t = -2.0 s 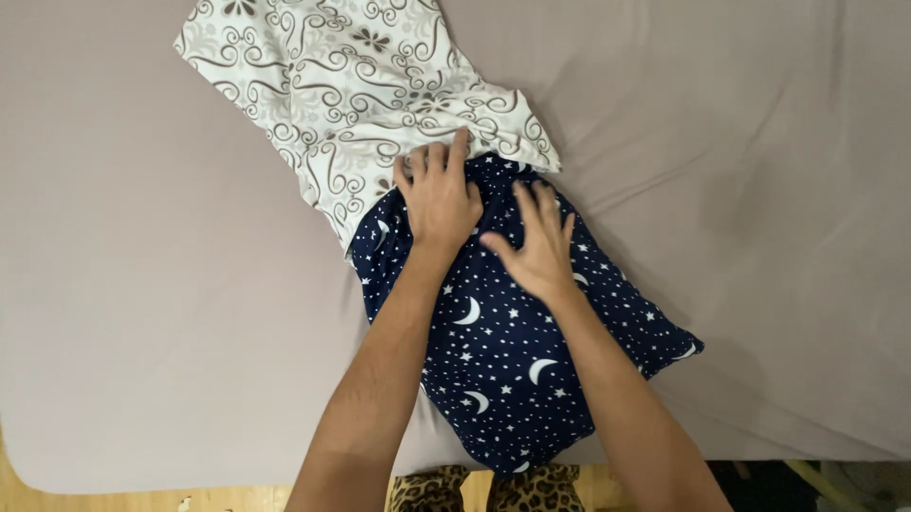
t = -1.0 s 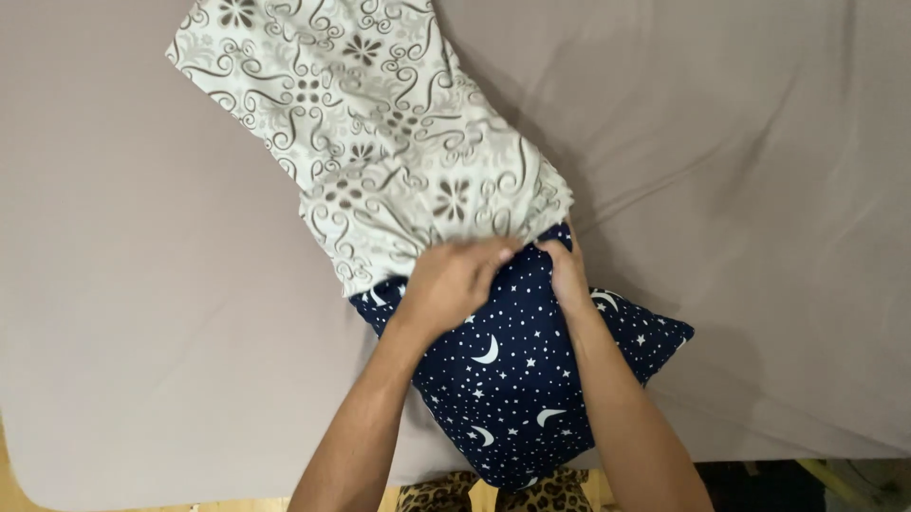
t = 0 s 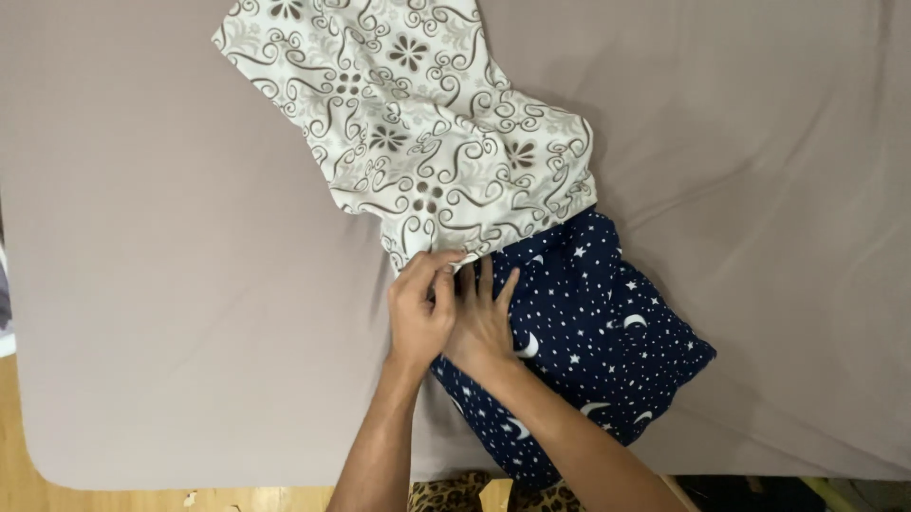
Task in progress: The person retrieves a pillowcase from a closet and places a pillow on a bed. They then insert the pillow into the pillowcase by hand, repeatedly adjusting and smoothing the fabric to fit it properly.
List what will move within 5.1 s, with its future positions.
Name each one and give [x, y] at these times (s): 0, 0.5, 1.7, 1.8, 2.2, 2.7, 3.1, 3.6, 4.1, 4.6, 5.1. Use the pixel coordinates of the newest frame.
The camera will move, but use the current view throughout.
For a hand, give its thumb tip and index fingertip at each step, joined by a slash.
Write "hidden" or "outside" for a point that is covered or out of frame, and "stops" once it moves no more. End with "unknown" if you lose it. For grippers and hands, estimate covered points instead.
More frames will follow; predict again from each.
navy pillow with moons and stars: [562, 327] [583, 320] [557, 328] [566, 327] [558, 344] [561, 348] [540, 363] [531, 374] [529, 363] [520, 358] [506, 375]
white pillowcase with swirl pattern: [420, 128] [425, 120] [412, 127] [418, 124] [441, 111] [449, 117] [449, 129] [471, 138] [458, 131] [453, 126] [452, 146]
left hand: [444, 268]/[459, 253] [395, 271]/[400, 250] [515, 300]/[526, 282] [534, 281]/[534, 249] [561, 255]/[593, 179] [567, 250]/[567, 176] [616, 238]/[607, 246] [611, 262]/[620, 268] [602, 197]/[578, 219] [574, 194]/[600, 161] [608, 264]/[569, 292]
right hand: [434, 313]/[448, 258] [503, 271]/[499, 237] [581, 156]/[571, 137] [606, 171]/[596, 159] [594, 269]/[594, 268] [575, 260]/[610, 253] [555, 300]/[544, 297] [534, 259]/[543, 254] [516, 242]/[522, 221] [502, 260]/[520, 223] [513, 244]/[501, 241]

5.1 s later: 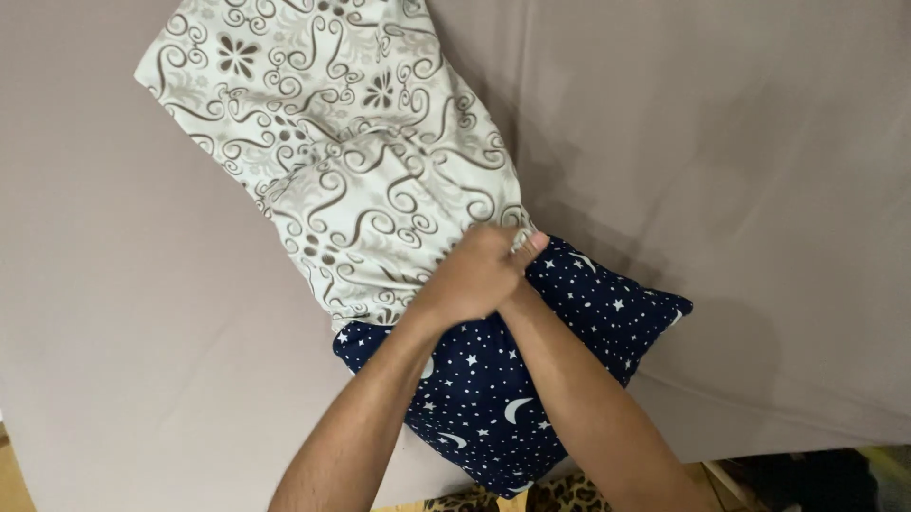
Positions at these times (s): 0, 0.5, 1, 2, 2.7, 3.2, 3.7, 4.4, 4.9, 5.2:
navy pillow with moons and stars: [491, 363] [501, 351] [503, 363] [492, 409] [483, 273] [551, 303] [518, 291] [518, 323] [531, 339] [530, 340]
white pillowcase with swirl pattern: [356, 156] [344, 160] [403, 165] [367, 161] [390, 94] [421, 132] [407, 105] [412, 110] [436, 127] [446, 151]
left hand: [543, 241]/[515, 275] [439, 289]/[455, 248] [368, 304]/[364, 272] [436, 341]/[456, 314] [556, 259]/[574, 208] [533, 256]/[499, 206] [423, 204]/[382, 176] [528, 185]/[490, 164] [504, 216]/[499, 197] [397, 255]/[377, 271]
right hand: [472, 231]/[462, 230] [512, 228]/[527, 195] [608, 276]/[611, 244] [475, 339]/[465, 296] [614, 246]/[612, 224] [564, 194]/[558, 172] [549, 166]/[548, 138] [557, 230]/[546, 218] [564, 261]/[564, 272] [633, 205]/[624, 192]

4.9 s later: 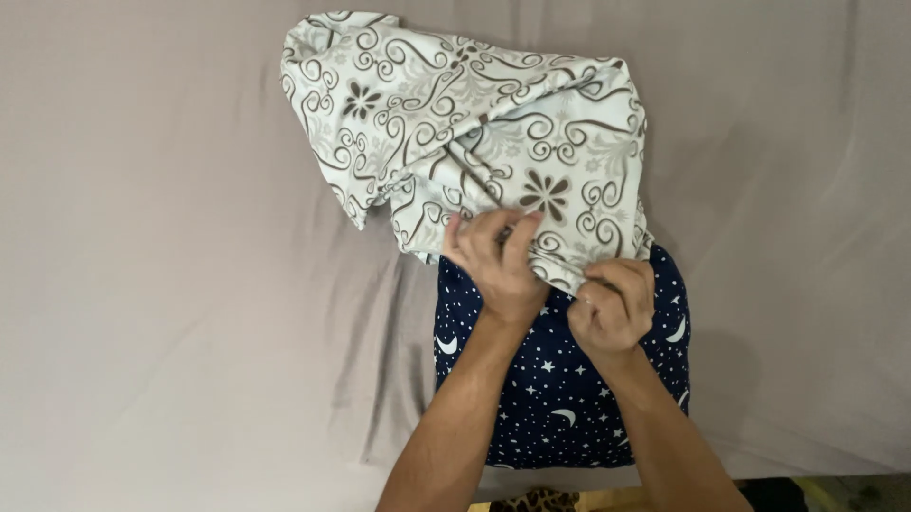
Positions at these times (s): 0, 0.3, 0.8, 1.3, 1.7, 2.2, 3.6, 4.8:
navy pillow with moons and stars: [552, 348] [544, 351] [556, 387] [567, 374] [557, 383] [557, 423] [514, 386] [567, 398]
white pillowcase with swirl pattern: [477, 142] [476, 166] [475, 189] [497, 197] [487, 197] [500, 223] [484, 181] [457, 191]
left hand: [529, 232]/[532, 213] [416, 261]/[394, 276] [481, 360]/[489, 356] [427, 344]/[430, 319] [454, 340]/[466, 276] [465, 344]/[468, 331] unknown
right hand: [585, 277]/[585, 287] [637, 232]/[634, 220] [540, 289]/[575, 265] [680, 222]/[693, 220] [616, 271]/[625, 236] [635, 293]/[633, 266] [513, 280]/[500, 237] [604, 265]/[596, 251]

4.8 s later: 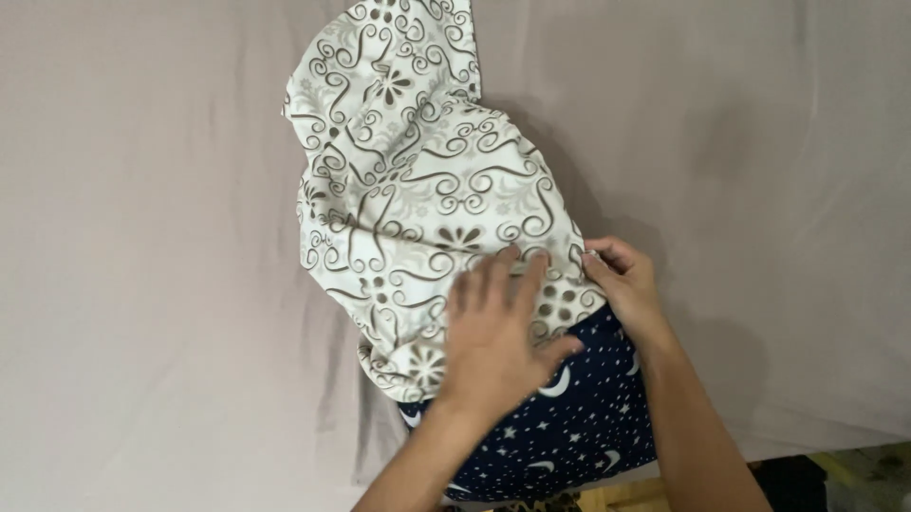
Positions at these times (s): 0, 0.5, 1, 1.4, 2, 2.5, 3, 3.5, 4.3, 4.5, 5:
navy pillow with moons and stars: [562, 398] [532, 365] [436, 403] [525, 398] [564, 391] [529, 377] [559, 409] [536, 396] [503, 360] [505, 362] [506, 372]
white pillowcase with swirl pattern: [427, 206] [424, 193] [454, 205] [455, 179] [468, 177] [452, 172] [469, 184] [466, 168] [416, 147] [421, 150] [442, 171]
left hand: [567, 331]/[531, 254] [485, 273]/[487, 218] [626, 358]/[624, 332] [541, 313]/[525, 247] [544, 287]/[586, 216] [503, 267]/[534, 223] [578, 329]/[598, 312] [568, 312]/[586, 300] [518, 243]/[523, 210] [526, 244]/[529, 210] [425, 274]/[388, 253]
right hand: [586, 260]/[576, 248] [550, 303]/[569, 272] [529, 296]/[532, 274] [579, 286]/[580, 268] [618, 298]/[618, 276] [557, 301]/[556, 256] [606, 229]/[622, 198] [594, 250]/[592, 210] [557, 251]/[546, 216] [555, 252]/[549, 208] [576, 264]/[578, 257]

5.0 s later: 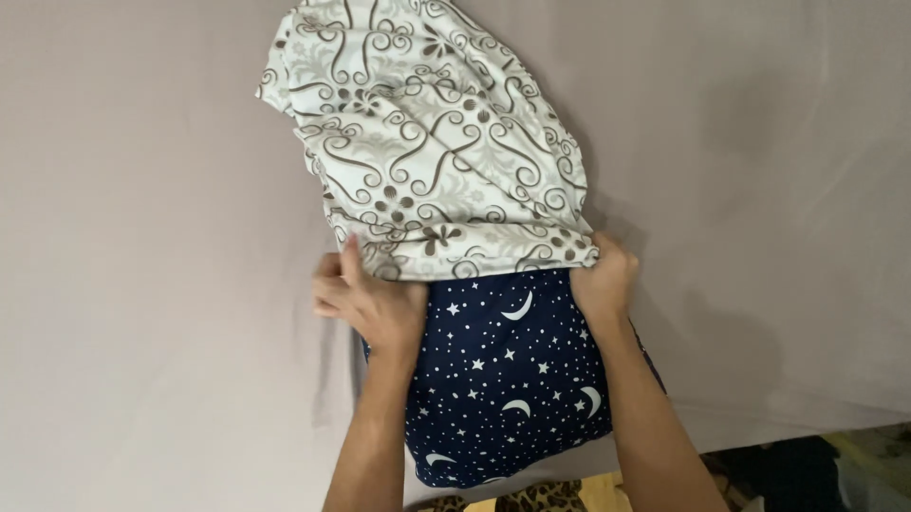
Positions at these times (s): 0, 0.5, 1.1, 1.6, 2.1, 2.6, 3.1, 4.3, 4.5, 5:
navy pillow with moons and stars: [505, 356] [530, 348] [449, 388] [559, 325] [555, 376] [465, 374] [496, 356] [501, 369] [553, 399] [501, 373]
white pillowcase with swirl pattern: [434, 149] [424, 167] [436, 175] [434, 161] [468, 180] [457, 169] [437, 165] [442, 171] [451, 192] [460, 179]
left hand: [419, 258]/[380, 238] [393, 292]/[387, 286] [382, 291]/[366, 273] [432, 336]/[433, 287] [547, 343]/[544, 268] [586, 329]/[592, 227] [444, 245]/[417, 192] [483, 273]/[526, 235] [518, 363]/[558, 326] [452, 299]/[465, 243]
right hand: [578, 244]/[580, 236] [396, 369]/[420, 314] [471, 306]/[464, 292] [459, 260]/[468, 246] [587, 256]/[615, 232] [614, 234]/[614, 219] [560, 294]/[562, 273] [571, 214]/[574, 191] [576, 187]/[585, 167] [612, 212]/[605, 210]

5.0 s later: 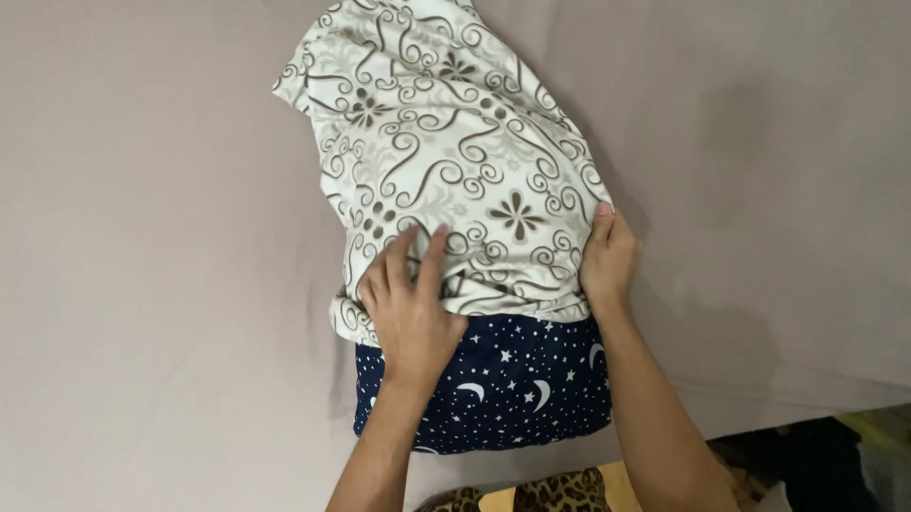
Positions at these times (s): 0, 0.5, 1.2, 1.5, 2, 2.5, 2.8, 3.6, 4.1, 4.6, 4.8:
navy pillow with moons and stars: [498, 370] [518, 383] [502, 371] [501, 376] [507, 404] [532, 395] [519, 391] [468, 391] [481, 405] [485, 396] [479, 419]
white pillowcase with swirl pattern: [448, 178] [457, 169] [450, 157] [447, 169] [466, 218] [509, 219] [501, 210] [443, 228] [446, 239] [441, 238] [432, 246]
left hand: [446, 298]/[455, 242] [510, 339]/[514, 269] [492, 199]/[487, 170] [484, 201]/[484, 197] [520, 274]/[512, 249] [507, 282]/[505, 261] [491, 273]/[493, 267] [450, 320]/[451, 308] [463, 301]/[454, 281] [455, 310]/[454, 292] [472, 298]/[471, 261]
right hand: [602, 204]/[596, 202] [611, 203]/[598, 188] [569, 189]/[569, 185] [555, 207]/[559, 199] [560, 270]/[550, 261] [626, 269]/[620, 264] [571, 316]/[580, 293] [499, 298]/[499, 298] [501, 261]/[487, 249] [524, 256]/[517, 250] [510, 280]/[500, 277]

